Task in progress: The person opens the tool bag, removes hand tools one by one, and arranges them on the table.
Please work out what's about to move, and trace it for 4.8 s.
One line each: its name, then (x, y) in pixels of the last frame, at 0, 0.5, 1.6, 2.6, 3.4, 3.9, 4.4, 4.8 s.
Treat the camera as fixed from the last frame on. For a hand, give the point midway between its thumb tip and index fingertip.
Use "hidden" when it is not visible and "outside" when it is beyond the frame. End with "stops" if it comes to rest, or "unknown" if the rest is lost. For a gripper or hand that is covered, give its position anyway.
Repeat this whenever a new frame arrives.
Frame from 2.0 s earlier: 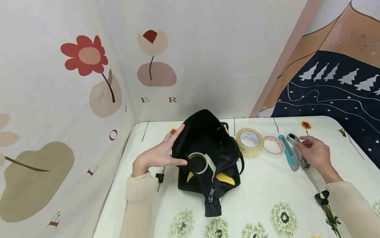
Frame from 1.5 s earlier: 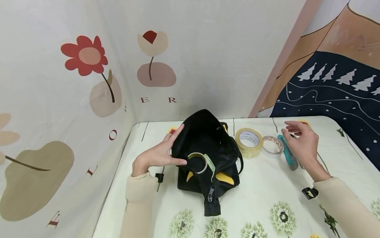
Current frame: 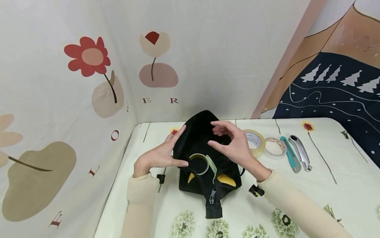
white tape roll with yellow core: (199, 164) (199, 164) (198, 162) (198, 163) (202, 156) (204, 151) (208, 142) (216, 137)
right hand: (205, 134) (195, 141) (192, 158) (192, 162) (196, 153) (198, 147) (204, 138) (213, 134)

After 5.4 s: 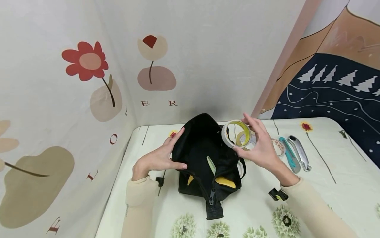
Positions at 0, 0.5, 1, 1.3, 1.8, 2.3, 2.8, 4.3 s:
white tape roll with yellow core: (236, 134) (258, 132) (282, 131) (294, 134) (308, 137) (318, 143) (319, 147) (317, 149)
right hand: (234, 131) (257, 129) (283, 128) (294, 130) (309, 135) (318, 141) (321, 145) (318, 148)

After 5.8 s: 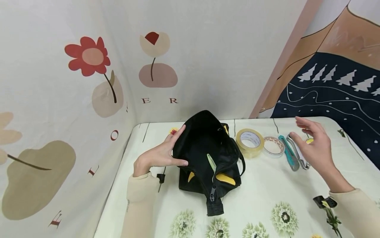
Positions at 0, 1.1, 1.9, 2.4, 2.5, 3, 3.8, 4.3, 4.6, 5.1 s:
right hand: (290, 126) (226, 131) (204, 134) (199, 140) (198, 141) (195, 147) (200, 151) (201, 154) stops

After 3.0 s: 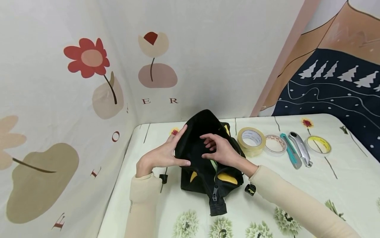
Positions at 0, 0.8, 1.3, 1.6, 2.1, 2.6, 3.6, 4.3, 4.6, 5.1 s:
light green scissors: (214, 165) (213, 163) (212, 158) (211, 157) (208, 158) (209, 156) (213, 165) (214, 160) (217, 153) (242, 145)
right hand: (196, 147) (201, 150) (202, 154) (202, 154) (201, 156) (200, 151) (203, 145) (214, 137) (224, 130) (255, 119)

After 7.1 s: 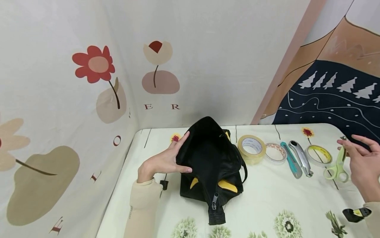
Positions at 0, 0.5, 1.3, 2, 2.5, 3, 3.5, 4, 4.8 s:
right hand: (346, 136) (350, 138) (344, 136) (336, 138) (337, 135) (338, 136) (324, 126) (275, 128) (231, 149)

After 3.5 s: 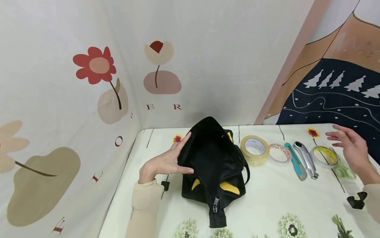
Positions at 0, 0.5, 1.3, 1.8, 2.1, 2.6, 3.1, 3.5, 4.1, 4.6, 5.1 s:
right hand: (330, 127) (279, 129) (234, 150) (235, 153) (239, 151) (244, 141) (248, 131) (247, 133) (237, 128) (204, 132) (206, 144)

